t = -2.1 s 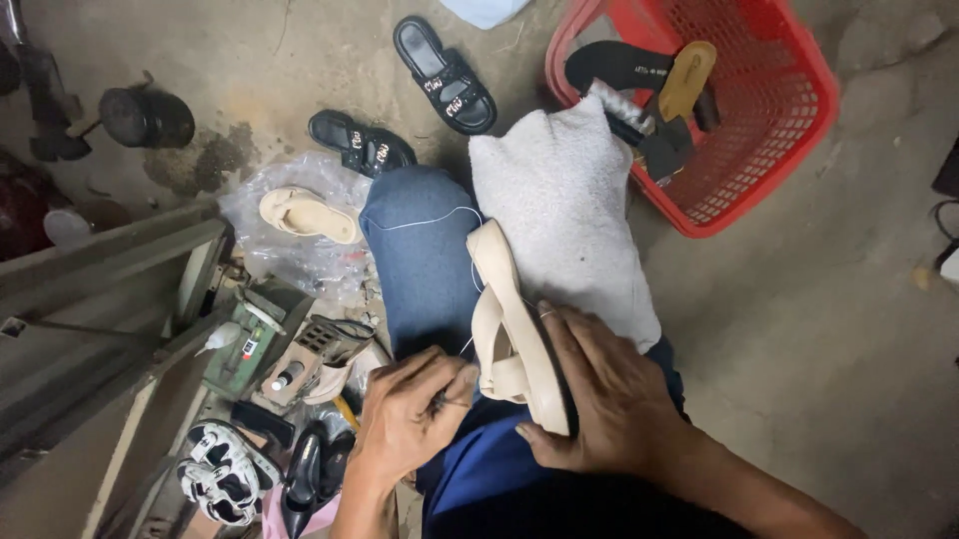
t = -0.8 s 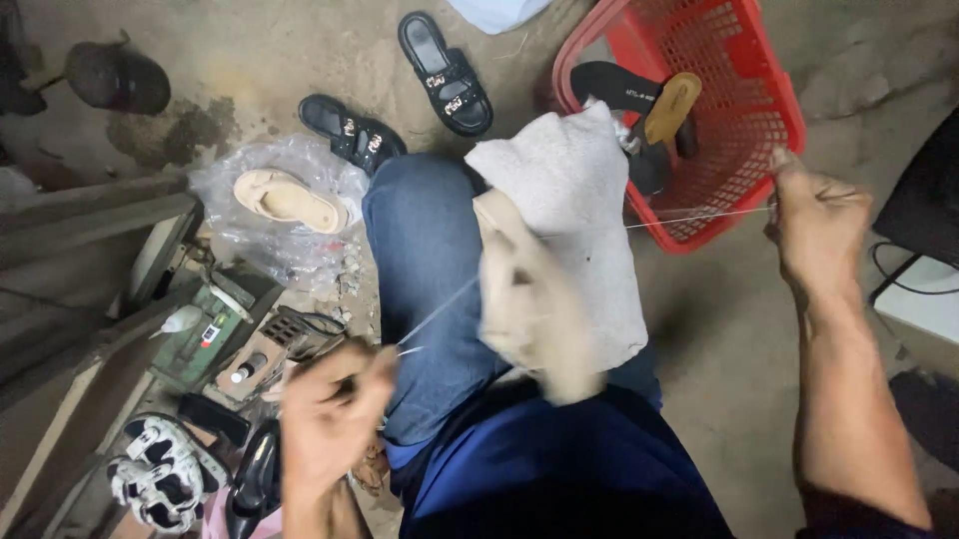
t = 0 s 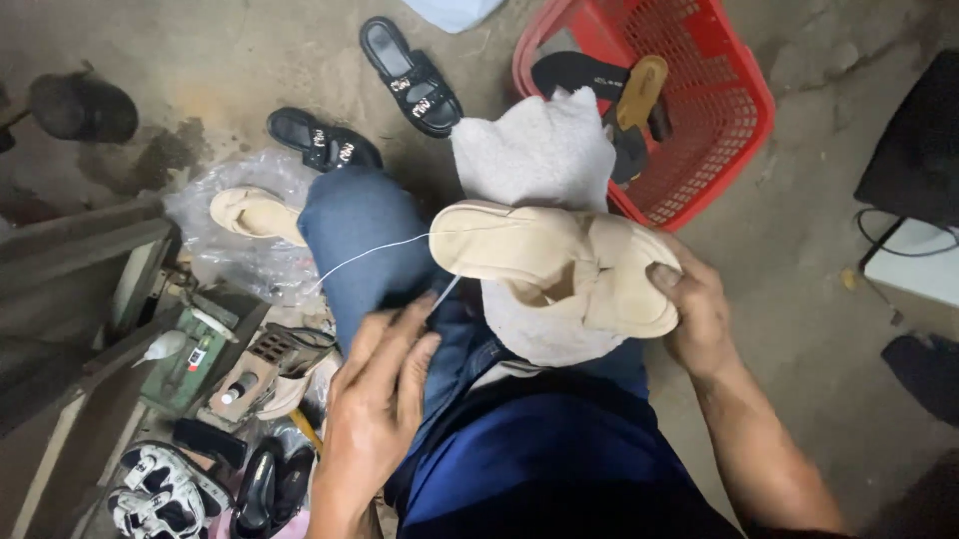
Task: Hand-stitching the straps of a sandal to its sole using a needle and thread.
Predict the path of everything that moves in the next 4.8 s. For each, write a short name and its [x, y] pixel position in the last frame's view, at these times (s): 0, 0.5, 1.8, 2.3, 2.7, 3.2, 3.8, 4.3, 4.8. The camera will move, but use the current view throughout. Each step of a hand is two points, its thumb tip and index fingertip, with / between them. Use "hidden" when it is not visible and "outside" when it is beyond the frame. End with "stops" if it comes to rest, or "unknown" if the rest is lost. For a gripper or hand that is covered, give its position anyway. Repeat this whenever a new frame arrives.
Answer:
cream cross-strap sandal: [557, 269] [552, 273] [516, 295] [447, 352] [425, 326] [449, 331] [470, 319] [454, 318] [486, 304]
stitching awl needle: [445, 292] [531, 248] [484, 283] [476, 278] [470, 274] [488, 262] [492, 258] [329, 317] [369, 320]
white thread: [405, 241] [405, 241] [405, 241] [440, 231] [462, 279] [480, 257] [480, 249] [434, 273] [408, 265]
left hand: [433, 345]/[432, 303] [494, 311]/[509, 263] [457, 307]/[483, 271] [429, 332]/[428, 284] [431, 323]/[434, 267] [440, 317]/[438, 284] [438, 303]/[445, 283] [339, 334]/[307, 348] [413, 309]/[413, 286]
right hand: [658, 283]/[630, 236] [666, 277]/[623, 228] [543, 370]/[570, 271] [584, 335]/[599, 305] [538, 287]/[537, 270] [562, 284]/[553, 255] [557, 270]/[554, 216] [538, 276]/[528, 252] [638, 427]/[647, 407]

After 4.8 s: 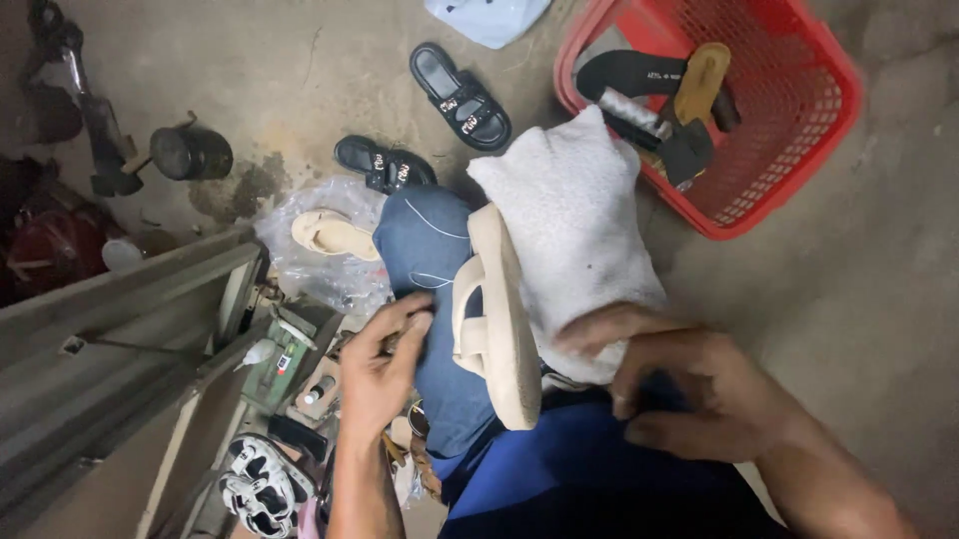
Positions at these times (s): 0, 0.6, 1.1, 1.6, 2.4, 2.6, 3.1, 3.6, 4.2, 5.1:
cream cross-strap sandal: [498, 317] [509, 303] [555, 267] [555, 272] [496, 310] [496, 310] [496, 310] [510, 302] [583, 290] [564, 305]
stitching awl needle: [390, 334] [442, 340] [504, 274] [524, 259] [339, 371] [364, 373] [447, 327] [471, 323] [403, 299] [535, 319]
white thread: [432, 280] [450, 326] [477, 241] [489, 235] [529, 275] [448, 314] [452, 325] [444, 308] [433, 286] [429, 258]
left hand: [427, 324]/[428, 302] [434, 352]/[426, 392] [486, 258]/[489, 246] [496, 241]/[501, 245] [378, 356]/[388, 350] [409, 338]/[411, 335] [449, 331]/[455, 317] [469, 339]/[479, 318] [430, 336]/[406, 300] [491, 389]/[508, 336]
right hand: [620, 443]/[629, 424] [526, 389]/[534, 269] [628, 290]/[653, 308] [640, 274]/[656, 303] [803, 223]/[813, 209] [683, 262]/[696, 226] [539, 394]/[543, 356] [535, 415]/[586, 374] [682, 300]/[654, 267] [622, 362]/[627, 302]

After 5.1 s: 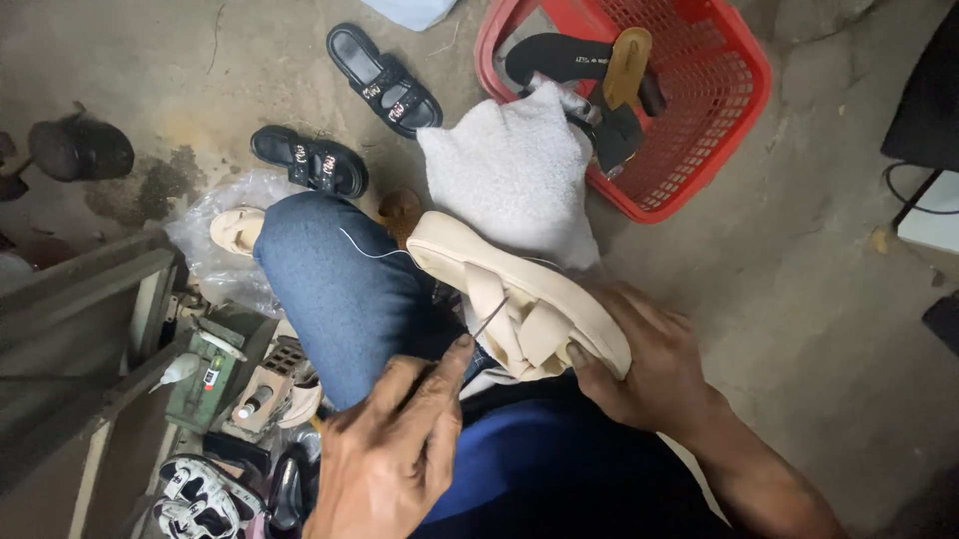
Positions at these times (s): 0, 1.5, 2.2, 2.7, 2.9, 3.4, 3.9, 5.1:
cream cross-strap sandal: [520, 299] [526, 283] [495, 299] [497, 309] [489, 312] [423, 344] [461, 349] [464, 351]
stitching awl needle: [490, 316] [520, 263] [449, 301] [468, 274] [475, 264] [434, 278] [460, 295] [361, 349]
white thread: [372, 253] [372, 253] [518, 283] [513, 294] [491, 298] [478, 275] [482, 295] [387, 296]
left hand: [445, 394]/[462, 337] [488, 329]/[500, 275] [418, 342]/[433, 306] [432, 320]/[446, 291] [421, 320]/[433, 293] [369, 330]/[376, 299] [393, 356]/[406, 319] [370, 361]/[360, 385]
right hand: [580, 355]/[583, 294] [626, 283]/[590, 247] [499, 382]/[523, 286] [497, 379]/[524, 297] [474, 391]/[503, 299] [585, 243]/[584, 228] [515, 337]/[499, 320] [558, 392]/[545, 367]

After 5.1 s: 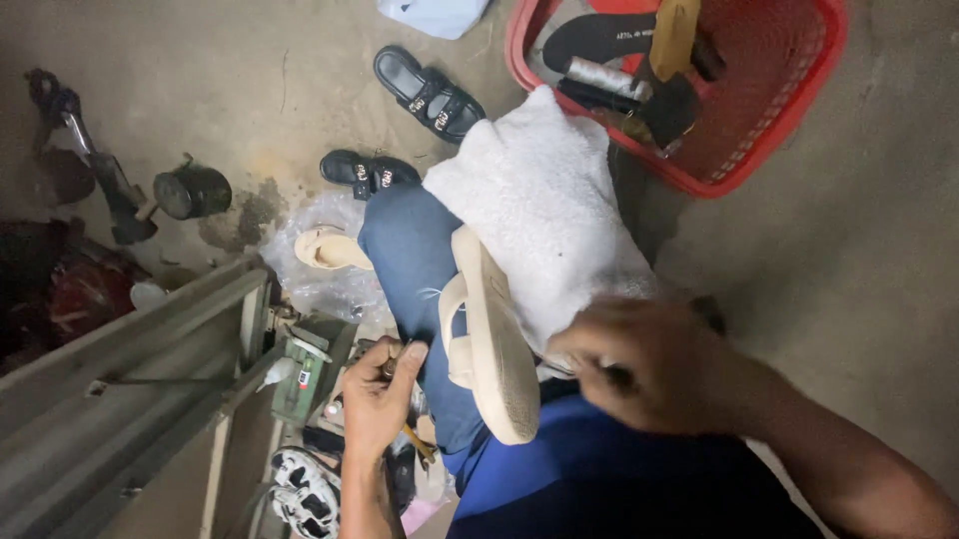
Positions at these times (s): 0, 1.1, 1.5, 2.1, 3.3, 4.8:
cream cross-strap sandal: [489, 335] [517, 312] [529, 306] [565, 284] [565, 280] [486, 306]
stitching awl needle: [409, 343] [473, 328] [470, 321] [530, 328] [509, 271] [408, 348]
white thread: [430, 293] [476, 323] [476, 315] [493, 280] [499, 275] [429, 329]
left hand: [417, 353]/[411, 375] [464, 339]/[462, 362] [456, 327]/[460, 342] [498, 302]/[496, 324] [489, 263]/[485, 272] [406, 366]/[390, 386]
right hand: [583, 370]/[567, 345] [544, 378]/[552, 277] [560, 372]/[562, 303] [665, 263]/[626, 285] [656, 258]/[606, 261] [587, 337]/[610, 263]

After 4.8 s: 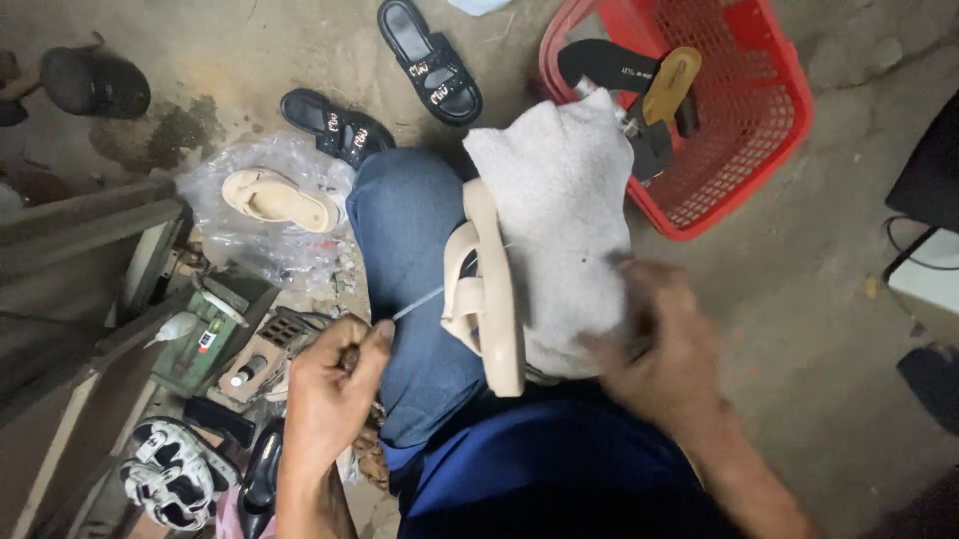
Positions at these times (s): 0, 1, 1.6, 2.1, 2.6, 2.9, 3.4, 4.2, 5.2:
cream cross-strap sandal: [485, 289] [524, 267] [522, 265] [522, 285] [512, 280] [513, 278] [456, 310] [518, 303] [515, 301]
stitching awl needle: [393, 317] [508, 285] [511, 274] [503, 287] [507, 275] [517, 270] [482, 268] [488, 297] [413, 334]
white thread: [421, 301] [558, 283] [564, 277] [571, 272] [577, 266] [577, 267] [548, 259] hidden [441, 305]
left hand: [387, 337]/[365, 356] [473, 354]/[487, 302] [484, 347]/[489, 288] [462, 354]/[487, 303] [463, 311]/[499, 278] [481, 295]/[516, 264] [420, 301]/[425, 287] [474, 314]/[475, 296] [417, 352]/[397, 347]
right hand: [585, 339]/[624, 269] [587, 340]/[559, 285] [582, 333]/[559, 280] [548, 365]/[565, 271] [538, 347]/[571, 266] [544, 345]/[572, 271] [618, 292]/[617, 282] [561, 301]/[557, 266] [627, 357]/[612, 322]

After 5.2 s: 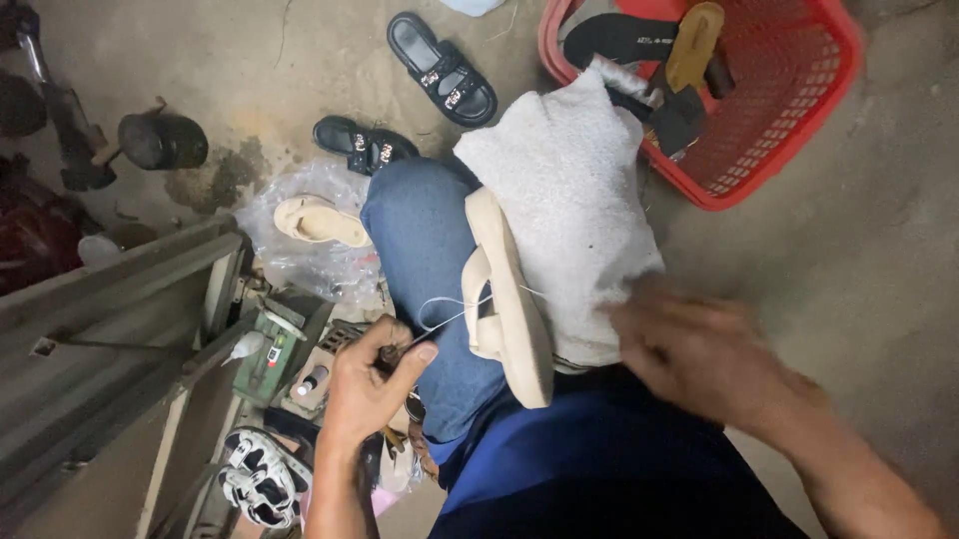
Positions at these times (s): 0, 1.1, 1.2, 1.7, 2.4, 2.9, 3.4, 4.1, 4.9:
cream cross-strap sandal: [506, 296] [500, 286] [507, 293] [486, 295] stops
stitching awl needle: [423, 337] [476, 337] [482, 361] [457, 335] [468, 328] [472, 315] [477, 310] [461, 301] [449, 319]
white thread: [447, 307] [486, 312] [493, 325] [499, 323] [509, 320] [516, 288] [525, 311] [479, 311] [447, 315]
left hand: [427, 354]/[410, 351] [470, 384]/[465, 388] [481, 372]/[466, 406] [462, 368]/[452, 374] [449, 396]/[456, 346] [465, 372]/[457, 332] [474, 364]/[465, 330] [455, 359]/[446, 332] [453, 350]/[453, 332]
right hand: [625, 341]/[604, 307] [500, 378]/[506, 273] [512, 370]/[519, 273] [489, 358]/[474, 330] [542, 370]/[529, 360] [544, 360]/[527, 344] [552, 333]/[535, 321] [505, 343]/[495, 324] [534, 356]/[512, 317]

